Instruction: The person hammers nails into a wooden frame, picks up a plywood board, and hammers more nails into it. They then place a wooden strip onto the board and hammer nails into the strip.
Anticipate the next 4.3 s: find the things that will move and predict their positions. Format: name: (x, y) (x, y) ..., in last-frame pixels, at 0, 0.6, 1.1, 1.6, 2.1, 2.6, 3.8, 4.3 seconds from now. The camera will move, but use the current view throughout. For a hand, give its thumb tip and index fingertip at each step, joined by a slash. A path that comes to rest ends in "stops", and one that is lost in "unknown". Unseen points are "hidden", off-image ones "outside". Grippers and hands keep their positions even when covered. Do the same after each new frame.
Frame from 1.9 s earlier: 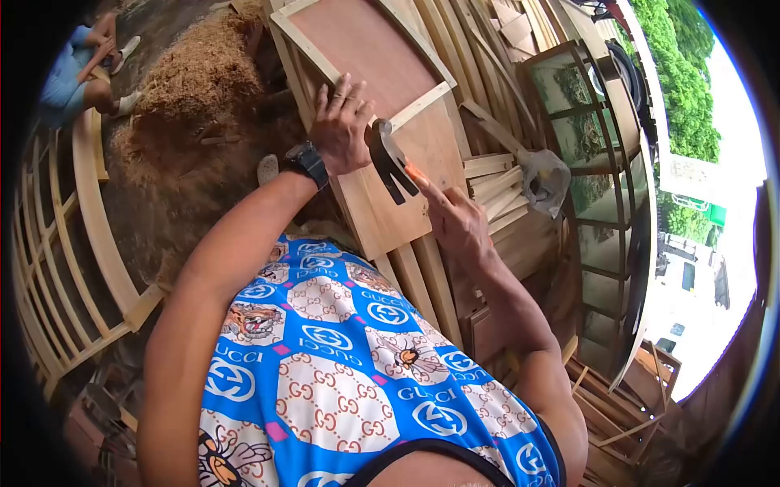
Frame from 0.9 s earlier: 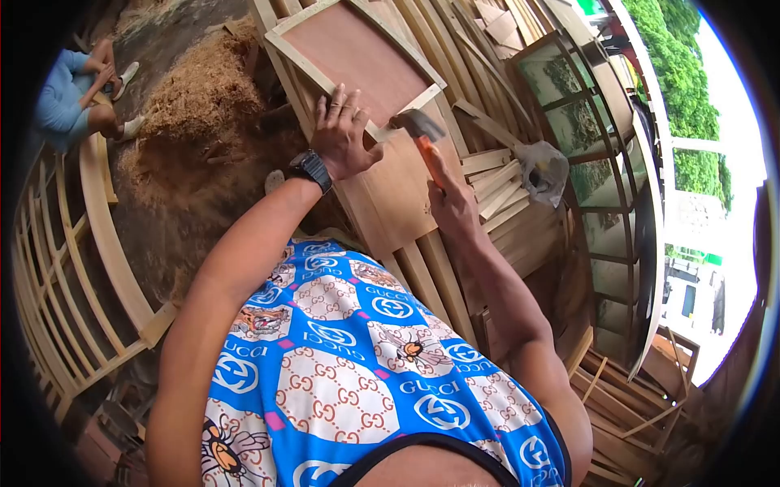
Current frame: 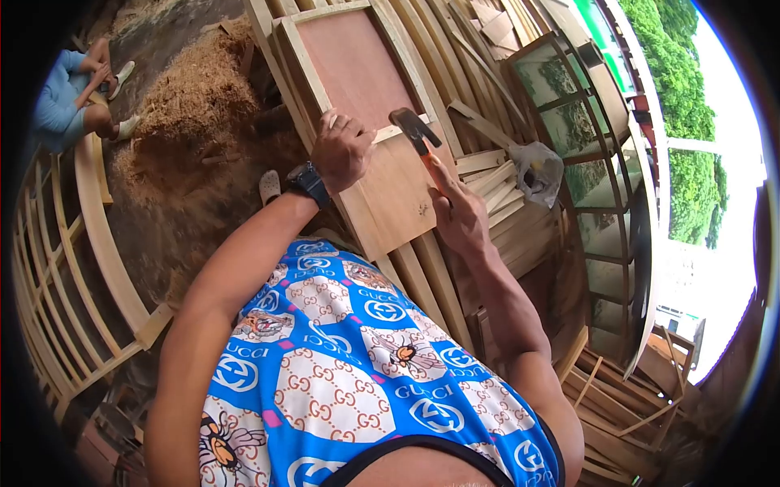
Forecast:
claw hammer with orange and black handle: (435, 168) (436, 173) (434, 177) (439, 173) (429, 175) (455, 186) (436, 173) (442, 183)
left hand: (371, 146)/(373, 133) (368, 146)/(369, 138) (367, 144)/(367, 116) (367, 147)/(368, 120) (371, 147)/(366, 136) (360, 147)/(358, 134) (379, 142)/(378, 133) (364, 139)/(363, 120)
right hand: (441, 195)/(434, 159) (441, 189)/(443, 155) (426, 191)/(438, 155) (430, 192)/(439, 152) (425, 195)/(434, 158) (450, 205)/(464, 167) (436, 197)/(440, 156) (444, 206)/(447, 168)

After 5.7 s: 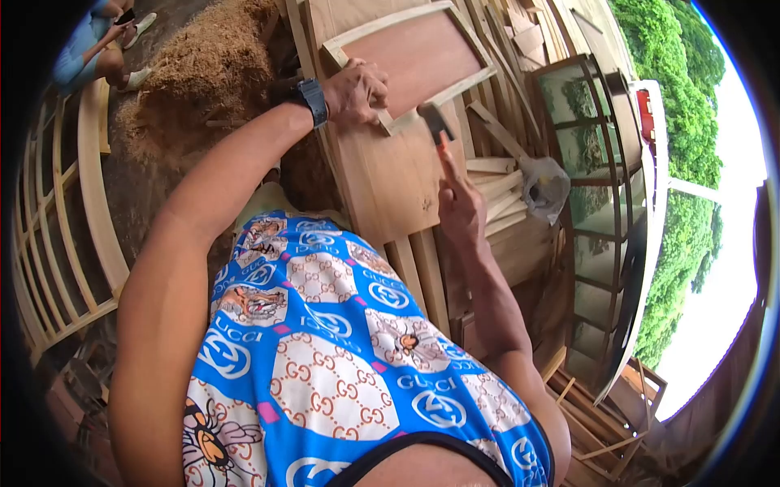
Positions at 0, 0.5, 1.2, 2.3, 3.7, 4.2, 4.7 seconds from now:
claw hammer with orange and black handle: (446, 153) (435, 175) (436, 165) (451, 175) (440, 138) stops
right hand: (447, 189)/(442, 156) (440, 191)/(441, 163) (442, 190)/(447, 154) (451, 200)/(459, 164) (445, 168)/(440, 129) (443, 173)/(441, 132) (446, 172)/(445, 134)

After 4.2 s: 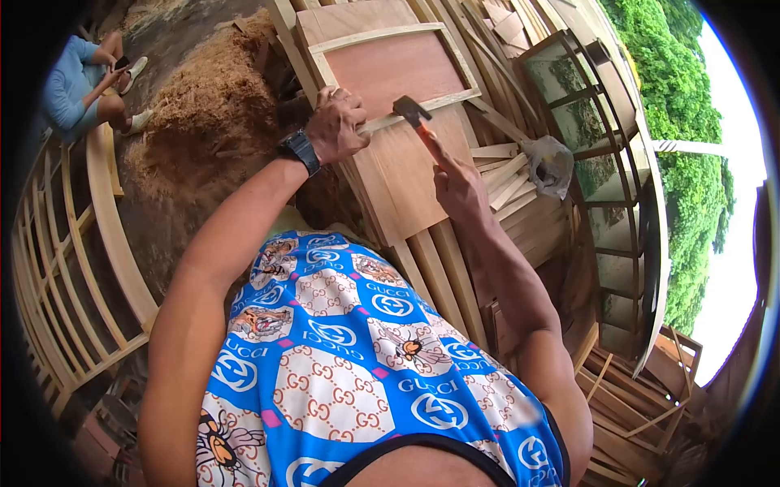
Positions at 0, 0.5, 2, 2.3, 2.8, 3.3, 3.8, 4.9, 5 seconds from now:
claw hammer with orange and black handle: (433, 144) (435, 142) (442, 128) (437, 122) (444, 119) (450, 130) (475, 155) (450, 172) (458, 172)
wooden frame with plywood backing: (394, 74) (393, 74) (370, 72) (368, 71) (369, 72) (368, 71) (359, 62) (351, 62) (350, 63)
left hand: (364, 132)/(358, 127) (366, 132)/(360, 127) (386, 112)/(383, 104) (386, 110)/(383, 104) (387, 110)/(382, 106) (385, 109)/(382, 105) (369, 103)/(365, 91) (389, 112)/(389, 104) (388, 112)/(388, 102)
right hand: (441, 171)/(432, 131) (443, 170)/(434, 133) (457, 162)/(444, 120) (457, 152)/(437, 113) (462, 155)/(442, 110) (463, 158)/(452, 120) (479, 180)/(481, 141) (447, 178)/(466, 145) (450, 174)/(473, 142)

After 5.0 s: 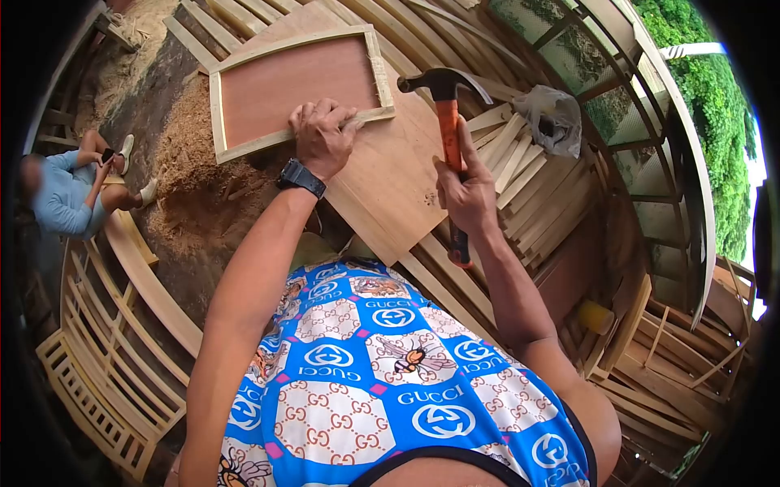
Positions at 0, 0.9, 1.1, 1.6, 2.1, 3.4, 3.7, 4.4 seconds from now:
claw hammer with orange and black handle: (452, 156) (422, 170) (425, 197) (431, 201) (448, 223) (459, 252) stops
wooden frame with plywood backing: (300, 90) (300, 82) (302, 79) outside (343, 48) (564, 339) (581, 414) (596, 433)
left hand: (355, 122)/(353, 112) (351, 120)/(346, 105) (316, 129)/(306, 113) outside outside/(296, 3) (394, 192)/(400, 187) (412, 221)/(414, 214) (494, 371)/(494, 358)
right hand: (435, 167)/(450, 124) (411, 183)/(423, 141) (414, 212)/(431, 170) (425, 222)/(445, 196) (440, 224)/(468, 207) (520, 364)/(523, 352) (544, 429)/(545, 422) (580, 449)/(572, 467)

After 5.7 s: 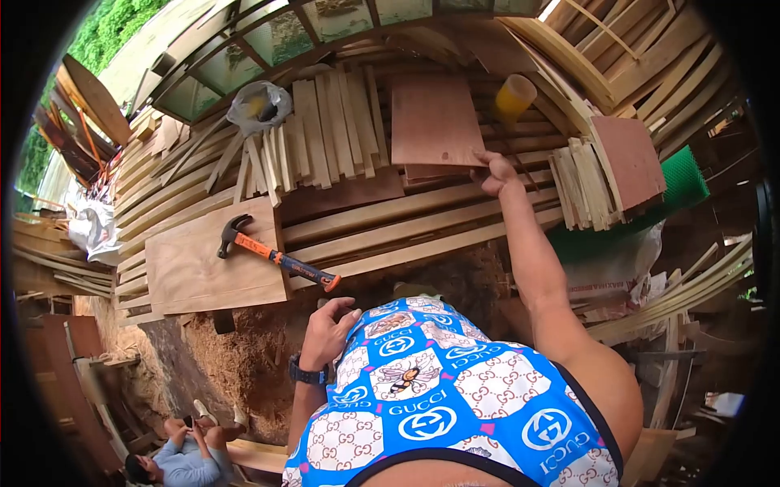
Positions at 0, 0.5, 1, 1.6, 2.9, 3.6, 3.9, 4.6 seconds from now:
reddish plywood board: (435, 121) (381, 156) (303, 217) (273, 237) (166, 251) (194, 286) (211, 283) (207, 288)
left hand: (356, 313)/(350, 302) (305, 267)/(307, 251) (270, 276)/(258, 253) (251, 300)/(240, 284) (121, 313)/(123, 314) (175, 335)/(171, 333) (170, 327)/(165, 327) (157, 322)/(152, 321)
right hand: (475, 148)/(469, 146) (460, 191)/(443, 182) (383, 253)/(368, 222) (367, 295)/(344, 261) (246, 182)/(240, 203) (214, 273)/(232, 241) (212, 280)/(229, 245) (296, 207)/(311, 203)

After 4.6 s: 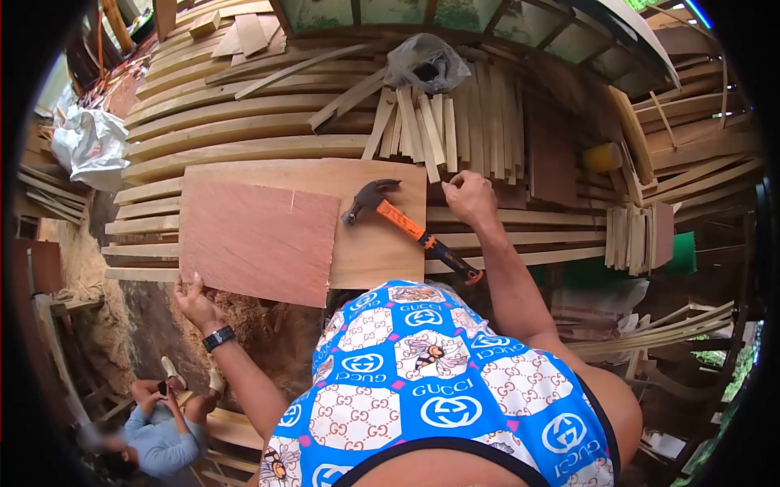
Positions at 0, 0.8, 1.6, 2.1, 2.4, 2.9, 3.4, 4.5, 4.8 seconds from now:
claw hammer with orange and black handle: (409, 228) (409, 228) (409, 228) (409, 228) (409, 228) (409, 228) (409, 228) (379, 191) (379, 197)
reddish plywood board: (258, 239) (265, 239) (255, 224) (251, 204) (247, 200) (240, 193) (244, 189) (252, 185) (252, 183)
thin pale wooden strip: (518, 131) (524, 126) (431, 176) (370, 276) (337, 274) (257, 247) (255, 237) (263, 233) (263, 233)
left hand: (194, 275)/(181, 272) (204, 270)/(190, 273) (183, 256)/(176, 253) (185, 239)/(178, 240) (187, 239)/(182, 239) (182, 229)/(178, 229) (187, 226)/(188, 222) (194, 228)/(187, 227) (196, 226)/(188, 225)
right hand: (447, 185)/(454, 184) (502, 176)/(512, 167) (468, 252)/(449, 237) (461, 289)/(443, 285) (418, 285)/(405, 277) (328, 246)/(323, 241) (322, 238)/(323, 231) (401, 204)/(404, 182) (394, 223)/(397, 205)

